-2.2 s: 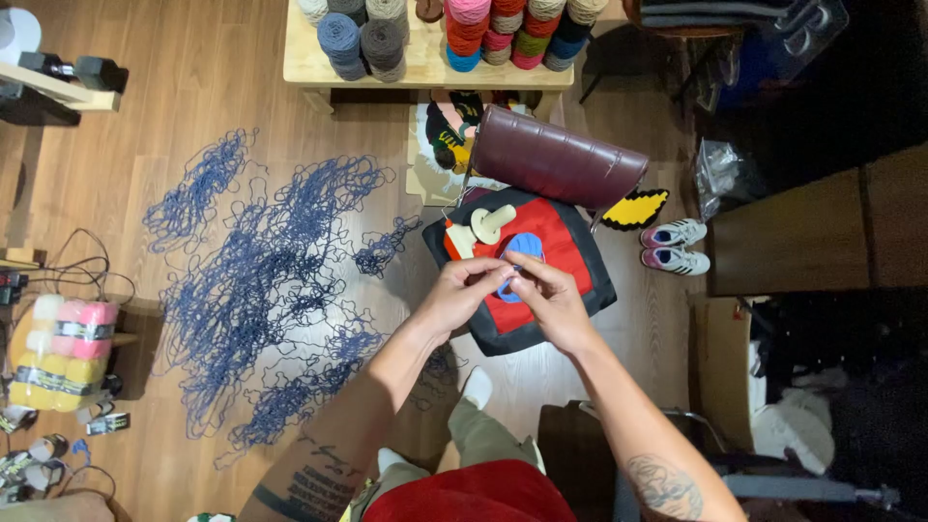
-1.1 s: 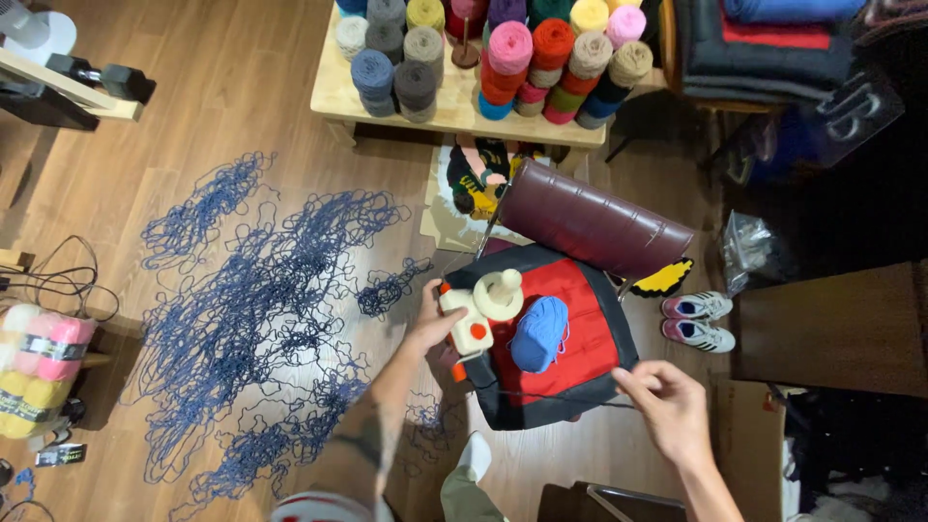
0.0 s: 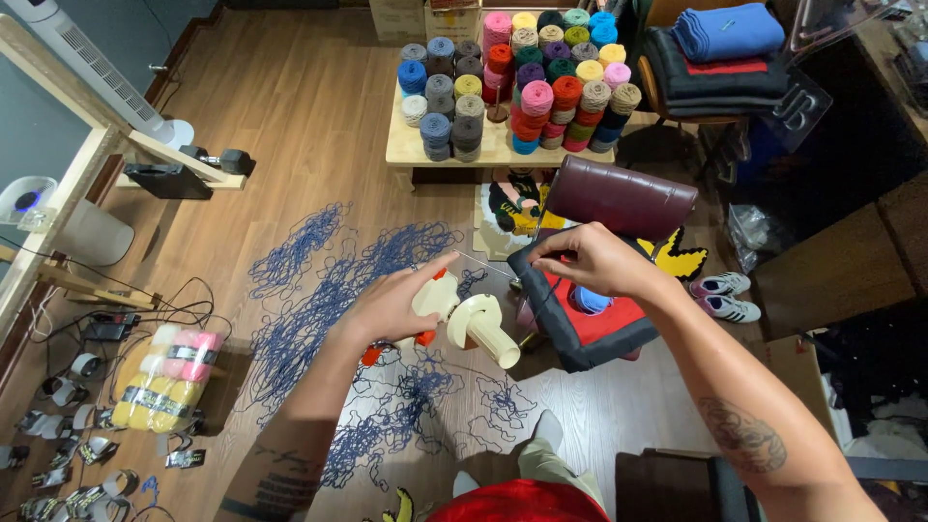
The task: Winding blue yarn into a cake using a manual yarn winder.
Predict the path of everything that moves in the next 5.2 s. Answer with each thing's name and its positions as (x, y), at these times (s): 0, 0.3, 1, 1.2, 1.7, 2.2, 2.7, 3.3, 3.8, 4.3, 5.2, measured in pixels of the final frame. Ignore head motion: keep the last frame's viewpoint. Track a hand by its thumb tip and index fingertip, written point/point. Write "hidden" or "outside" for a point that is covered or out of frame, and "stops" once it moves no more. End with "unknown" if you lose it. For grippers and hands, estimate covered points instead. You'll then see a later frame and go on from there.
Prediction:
cream and orange manual yarn winder: (454, 313) (457, 305) (459, 308) (465, 327) (460, 331) (461, 340) (428, 313) (416, 302) (438, 325) (425, 302) (447, 353)
navy blue yarn: (531, 267) (528, 266) (505, 263) (501, 261) (519, 302) (500, 278) (494, 284) (525, 295) (476, 275) (459, 285) (495, 342)
left hand: (435, 320)/(452, 253) (435, 318)/(454, 249) (445, 315)/(462, 246) (453, 315)/(468, 254) (445, 329)/(435, 293) (447, 347)/(438, 285) (410, 320)/(382, 268) (402, 299)/(368, 262) (425, 340)/(403, 271) (419, 317)/(387, 259) (431, 362)/(432, 292)
right hand: (535, 264)/(526, 263) (533, 258)/(524, 259) (521, 264)/(507, 258) (508, 260)/(503, 256) (531, 320)/(542, 322) (503, 255)/(512, 269) (520, 291)/(523, 293) (558, 316)/(555, 315) (490, 246)/(495, 253) (477, 334)/(493, 335) (488, 334)/(486, 335)

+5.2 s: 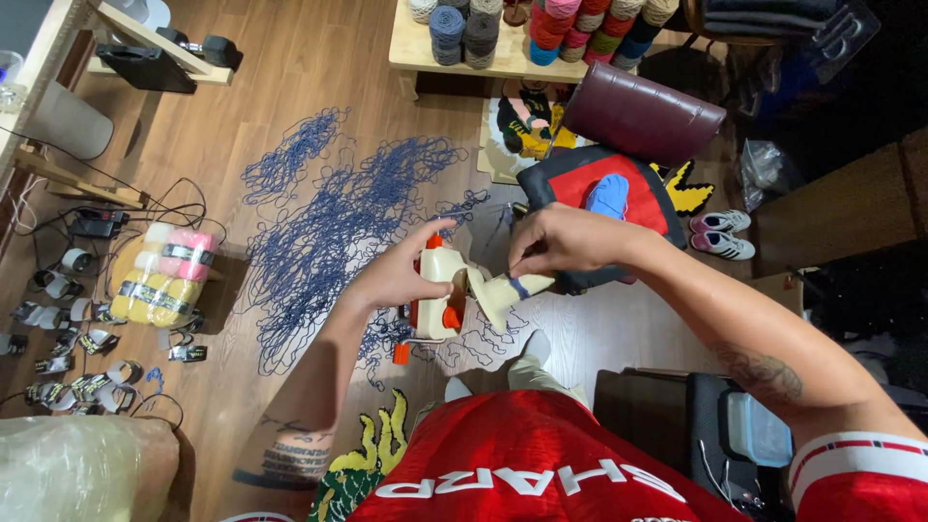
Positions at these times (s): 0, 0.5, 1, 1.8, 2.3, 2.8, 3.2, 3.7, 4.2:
cream and orange manual yarn winder: (464, 293) (471, 271) (477, 251) (493, 237) (500, 223) (494, 197) (483, 200) (488, 194) (490, 197)
navy blue yarn: (518, 286) (496, 227) (502, 203) (517, 189) (530, 173) (546, 153) (531, 162) (537, 153) (541, 168)
left hand: (448, 300)/(454, 228) (452, 278)/(457, 255) (469, 256)/(455, 236) (494, 248)/(478, 232) (509, 246)/(487, 226) (503, 221)/(489, 191) (490, 224)/(475, 195) (497, 218)/(481, 186) (496, 224)/(484, 193)
right hand: (512, 277)/(509, 278) (512, 245)/(512, 243) (514, 230)/(511, 223) (533, 196)/(538, 184) (544, 179)/(560, 162) (556, 167)/(565, 151) (541, 167)/(547, 153) (547, 157)/(547, 153) (555, 160)/(551, 170)

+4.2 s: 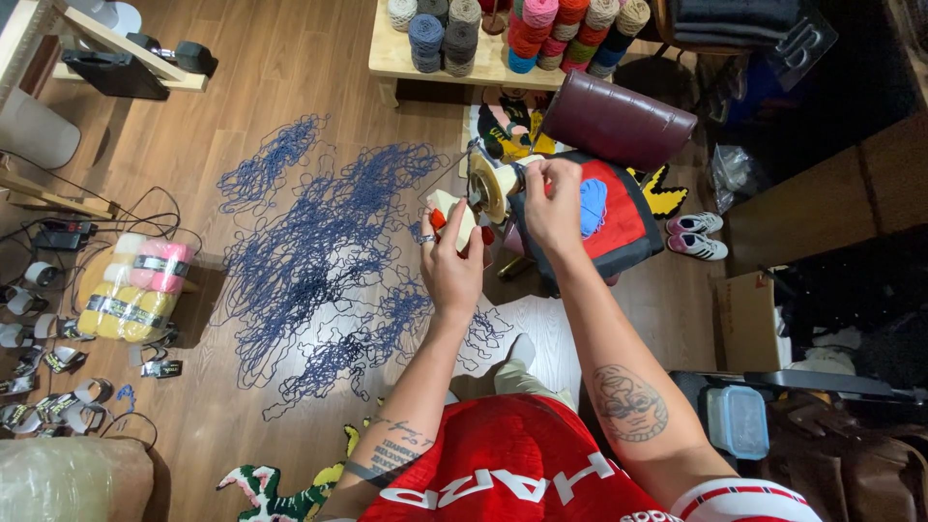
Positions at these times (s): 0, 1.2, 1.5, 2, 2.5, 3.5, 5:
cream and orange manual yarn winder: (470, 204) (486, 225) (486, 229) (490, 238) (507, 274) (492, 267) (434, 185)
navy blue yarn: (519, 175) (531, 179) (533, 187) (536, 201) (515, 224) (488, 222) (446, 130)
left hand: (477, 231)/(464, 200) (483, 241)/(466, 210) (484, 245)/(468, 211) (485, 253)/(467, 209) (490, 278)/(503, 273) (481, 250)/(519, 257) (437, 196)/(437, 197)
right hand: (533, 167)/(529, 177) (544, 167)/(527, 158) (548, 187)/(526, 162) (558, 181)/(550, 169) (532, 191)/(503, 164) (514, 253)/(510, 247) (450, 269)/(461, 253)

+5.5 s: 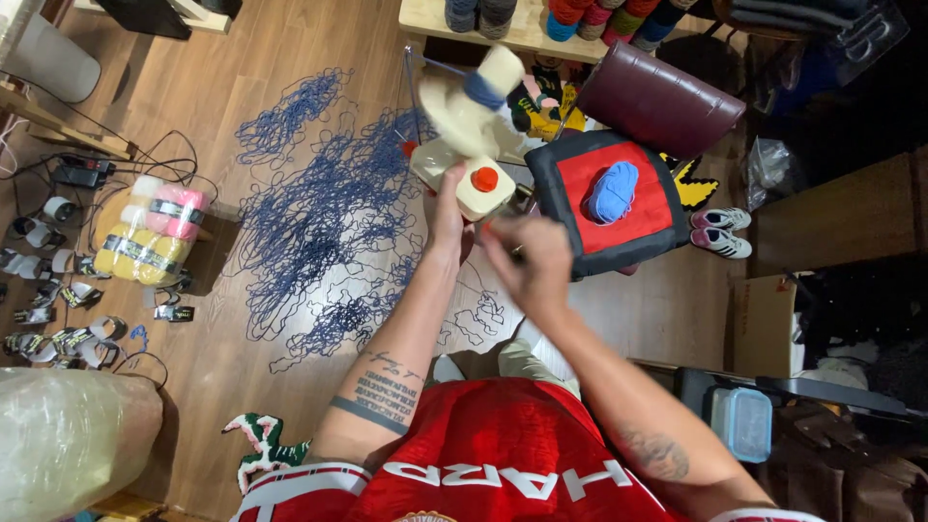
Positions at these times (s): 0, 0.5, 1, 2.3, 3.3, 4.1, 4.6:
cream and orange manual yarn winder: (464, 149) (467, 149) (474, 154) (469, 165) stops
navy blue yarn: (483, 91) (478, 90) (483, 101) (492, 121) stops
left hand: (466, 167)/(455, 168) (468, 162)/(462, 167) (465, 168)/(450, 168) (465, 167)/(435, 171) (462, 168)/(445, 173) (465, 175)/(436, 172) (468, 178)/(437, 173)
right hand: (482, 237)/(488, 232) (493, 236)/(493, 255) (481, 257)/(483, 262) (505, 231)/(519, 241) (498, 241)/(510, 243) (526, 224)/(531, 217) (525, 222)/(534, 217)

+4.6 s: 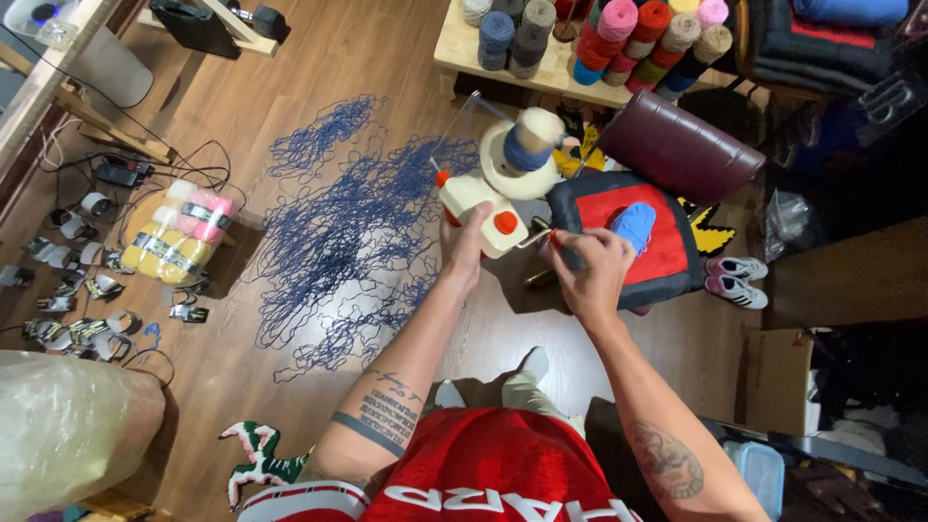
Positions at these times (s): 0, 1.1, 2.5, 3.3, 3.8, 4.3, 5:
cream and orange manual yarn winder: (496, 188) (491, 187) (486, 188) (479, 178) (476, 180) (480, 180) (485, 184)
navy blue yarn: (525, 149) (521, 142) (508, 143) (502, 132) (499, 134) (510, 136) (515, 138)
right hand: (549, 247)/(557, 243) (555, 236)/(560, 237) (554, 239)/(556, 234) (484, 278)/(491, 276) (484, 276)/(493, 274) (488, 265)/(496, 265) (497, 277)/(507, 275)

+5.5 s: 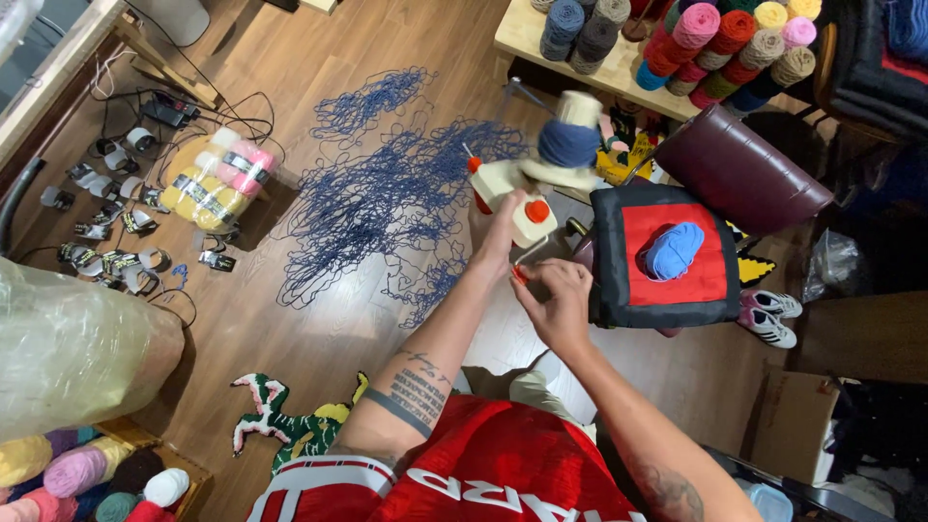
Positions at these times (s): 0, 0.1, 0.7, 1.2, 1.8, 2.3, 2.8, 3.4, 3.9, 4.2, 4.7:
navy blue yarn: (568, 142) (565, 140) (580, 137) (562, 134) (570, 136) (570, 142) (549, 126) (550, 134) (562, 144) (561, 145) (561, 136)
right hand: (513, 281)/(522, 278) (533, 270)/(545, 268) (556, 251)/(576, 259) (525, 268)/(532, 273) (536, 272)/(543, 273) (514, 279)/(521, 275) (515, 274)/(526, 282) (511, 275)/(519, 284) (549, 257)/(556, 265) (576, 254)/(584, 263) (552, 262)/(561, 262)

